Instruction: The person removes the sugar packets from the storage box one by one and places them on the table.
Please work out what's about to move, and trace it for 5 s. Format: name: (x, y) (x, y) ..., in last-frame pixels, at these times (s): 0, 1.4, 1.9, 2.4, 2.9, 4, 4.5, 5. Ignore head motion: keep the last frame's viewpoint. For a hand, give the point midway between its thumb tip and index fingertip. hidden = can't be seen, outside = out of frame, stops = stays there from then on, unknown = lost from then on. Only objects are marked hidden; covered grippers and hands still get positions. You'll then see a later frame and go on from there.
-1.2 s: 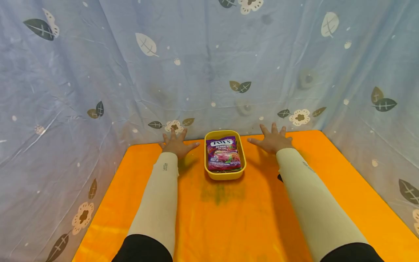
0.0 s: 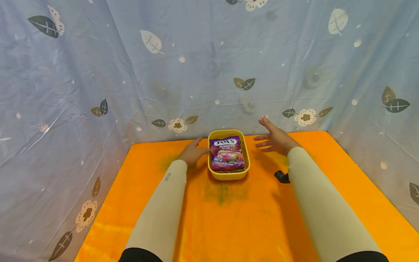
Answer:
purple Fox's berries candy packet: (227, 154) (227, 151) (227, 151) (227, 150) (227, 148) (251, 135) (259, 137) (264, 137)
right hand: (262, 119) (239, 129) (228, 137) (226, 143) (227, 141) (253, 129) (261, 130) (266, 131)

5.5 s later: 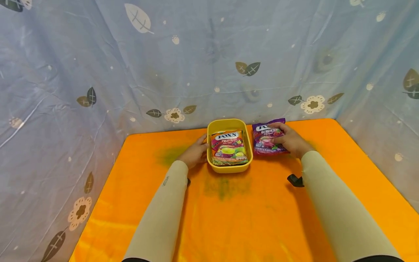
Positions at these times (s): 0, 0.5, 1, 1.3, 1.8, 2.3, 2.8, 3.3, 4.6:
purple Fox's berries candy packet: (270, 137) (265, 142) (265, 142) (266, 143) stops
right hand: (272, 131) (266, 137) (268, 136) (271, 137) (279, 135) (281, 130) (277, 123) (267, 121) (241, 128)

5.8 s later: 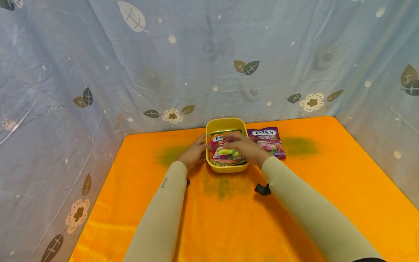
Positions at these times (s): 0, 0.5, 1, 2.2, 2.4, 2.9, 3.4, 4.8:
red-orange Fox's fruits candy packet: (227, 148) (226, 148) (226, 148) (227, 144) (228, 143) (233, 138) (250, 133) (294, 137)
right hand: (226, 139) (224, 141) (224, 143) (228, 139) (229, 137) (234, 132) (251, 127) (297, 126)

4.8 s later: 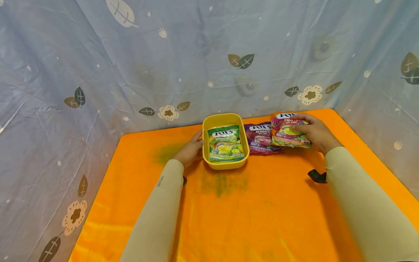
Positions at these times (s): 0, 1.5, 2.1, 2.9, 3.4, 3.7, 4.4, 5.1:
red-orange Fox's fruits candy packet: (290, 131) (298, 135) stops
right hand: (294, 120) (301, 126) (309, 131) (317, 117) (300, 113) (284, 113) (244, 116) (227, 125)

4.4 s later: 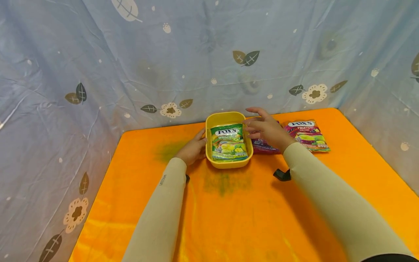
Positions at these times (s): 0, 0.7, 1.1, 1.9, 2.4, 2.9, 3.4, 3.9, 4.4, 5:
green Fox's candy packet: (229, 143) (229, 143) (228, 142) (227, 143) (226, 144) (226, 144) (225, 142) (224, 140) (224, 134) (237, 130)
right hand: (249, 115) (231, 124) (228, 127) (225, 131) (224, 132) (223, 136) (223, 134) (224, 131) (226, 127) (239, 121)

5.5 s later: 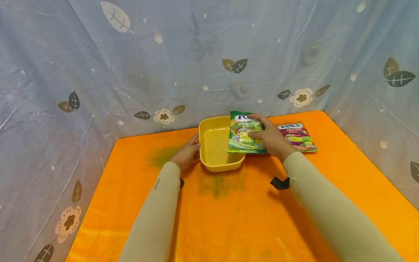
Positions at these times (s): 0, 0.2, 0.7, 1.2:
green Fox's candy packet: (247, 132) (252, 136) (264, 147) (269, 163)
right hand: (249, 124) (255, 127) (267, 138) (270, 154)

